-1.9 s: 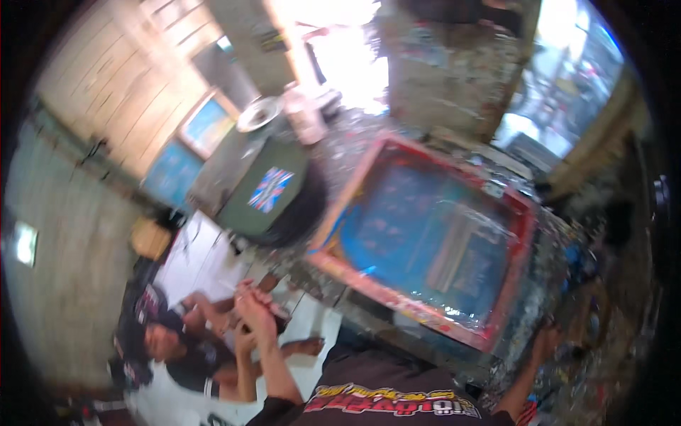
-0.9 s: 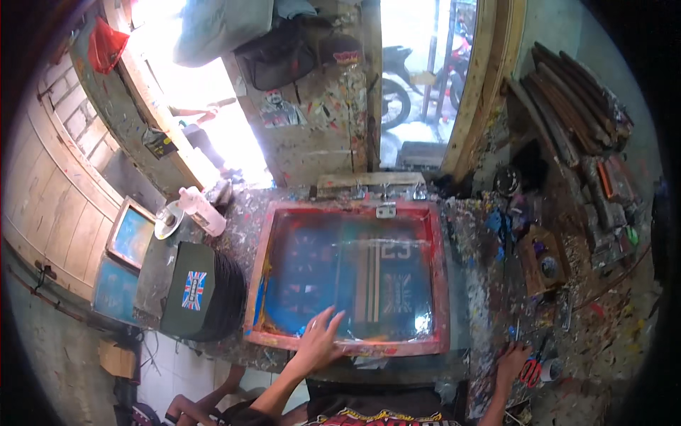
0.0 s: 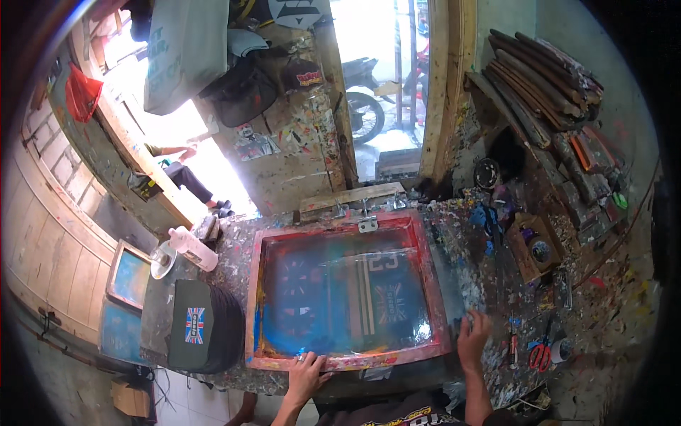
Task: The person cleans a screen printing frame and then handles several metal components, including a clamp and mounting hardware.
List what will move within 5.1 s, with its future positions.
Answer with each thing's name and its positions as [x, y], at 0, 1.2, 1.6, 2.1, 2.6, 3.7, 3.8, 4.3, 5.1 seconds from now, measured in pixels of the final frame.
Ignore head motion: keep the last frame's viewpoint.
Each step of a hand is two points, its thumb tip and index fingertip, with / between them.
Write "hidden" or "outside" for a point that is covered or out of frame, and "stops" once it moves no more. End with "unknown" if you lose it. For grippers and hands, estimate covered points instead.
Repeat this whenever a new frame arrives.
right hand: [465, 320]/[470, 312] [374, 205]/[377, 205] [366, 203]/[372, 201] [383, 234]/[385, 228] [395, 192]/[401, 195] [396, 199]/[411, 201] [399, 200]/[412, 202] [398, 201]/[401, 203] [392, 176]/[404, 191]

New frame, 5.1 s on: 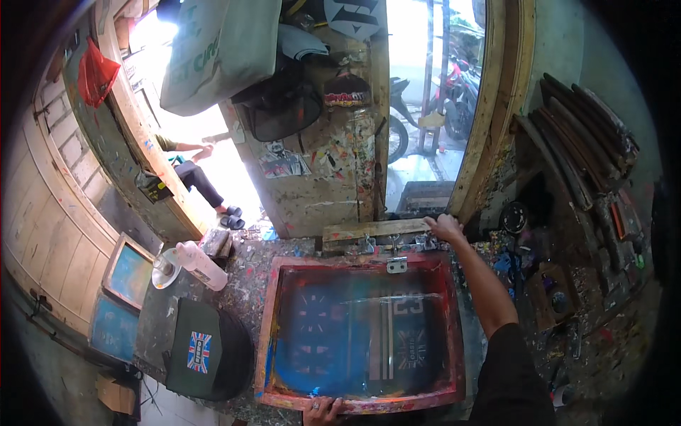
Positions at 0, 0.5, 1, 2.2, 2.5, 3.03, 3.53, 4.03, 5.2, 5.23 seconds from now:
right hand: [423, 212]/[432, 228] [428, 210]/[431, 226] [421, 209]/[427, 219] [422, 247]/[431, 242] [423, 247]/[433, 243] [401, 272]/[399, 261] [402, 254]/[403, 251] [402, 255]/[404, 253] [406, 268]/[405, 263] [407, 272]/[405, 266]

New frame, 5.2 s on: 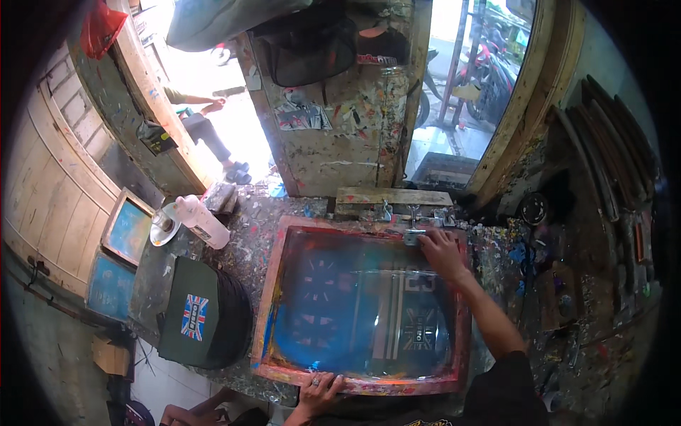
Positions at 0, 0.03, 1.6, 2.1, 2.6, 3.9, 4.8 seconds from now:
right hand: [425, 243]/[425, 237] [425, 247]/[425, 240] [404, 217]/[408, 214] [403, 211]/[406, 213] [420, 206]/[427, 205] [440, 218]/[451, 213] [437, 228]/[447, 220]

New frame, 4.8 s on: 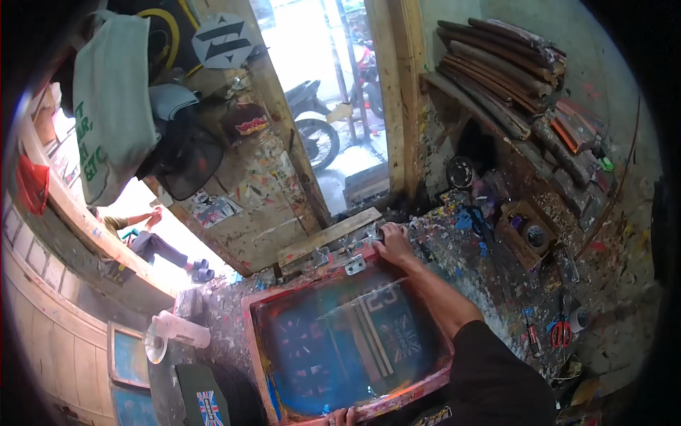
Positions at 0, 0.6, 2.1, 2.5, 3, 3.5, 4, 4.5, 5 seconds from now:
left hand: [363, 410]/[351, 400] [364, 419]/[351, 408] [268, 333]/[250, 325] stops
right hand: [375, 242]/[381, 230] [373, 234]/[382, 223] [338, 246]/[343, 236] [331, 248]/[333, 243] [311, 247]/[327, 240] [303, 221]/[323, 226] [322, 254]/[330, 233] [324, 255]/[331, 240] [328, 253]/[327, 237]

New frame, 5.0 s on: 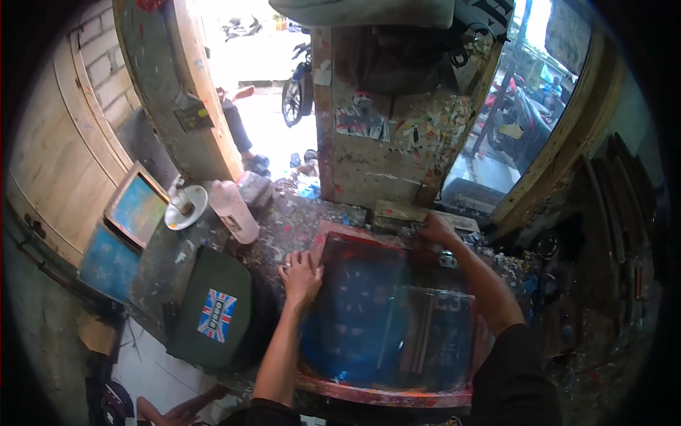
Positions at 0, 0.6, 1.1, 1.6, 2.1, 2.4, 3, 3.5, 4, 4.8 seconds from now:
red wooden screen printing frame with blue mesh: [388, 318] [388, 318] [388, 318] [388, 318] [388, 318] [388, 318] [392, 328] [404, 358] [403, 363] [448, 385]
metal hinge clamp with screw: [419, 229] [428, 228] [433, 234] [427, 231] [419, 227] [424, 232] [424, 232] [424, 232] [424, 232] hidden
left hand: [323, 268]/[310, 253] [324, 267]/[311, 252] [392, 244]/[383, 224] [412, 233]/[413, 226] [340, 289]/[338, 291] [291, 335]/[285, 329] [291, 338]/[281, 329] [300, 364]/[289, 352] [285, 380]/[282, 375] [363, 381]/[357, 381]
right hand: [422, 233]/[428, 219] [422, 236]/[430, 217] [430, 239]/[437, 230] [425, 237]/[431, 226] [416, 231]/[428, 226] [453, 234]/[458, 232] [469, 364]/[482, 353] [470, 399]/[484, 390] [470, 398]/[484, 391] [459, 402]/[472, 399]

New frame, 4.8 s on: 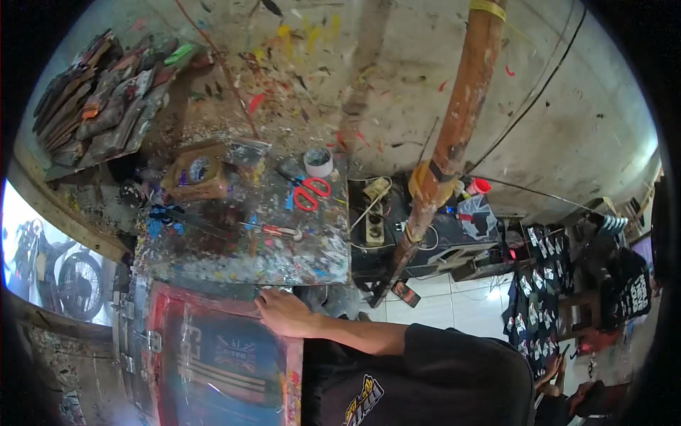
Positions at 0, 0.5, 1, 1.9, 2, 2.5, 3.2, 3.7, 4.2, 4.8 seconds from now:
left hand: [255, 422]/[258, 425] outside outside [253, 336]/[249, 345] [254, 344]/[248, 349] [243, 349]/[231, 340] [252, 346]/[242, 337] outside outside outside
right hand: [263, 321]/[261, 302] [247, 312]/[245, 302] [252, 311]/[249, 301] [241, 309]/[237, 301] [233, 315]/[228, 306] [218, 320]/[205, 311] [227, 306]/[224, 298] [265, 303]/[259, 289] [126, 351]/[124, 343] [122, 357]/[124, 349]

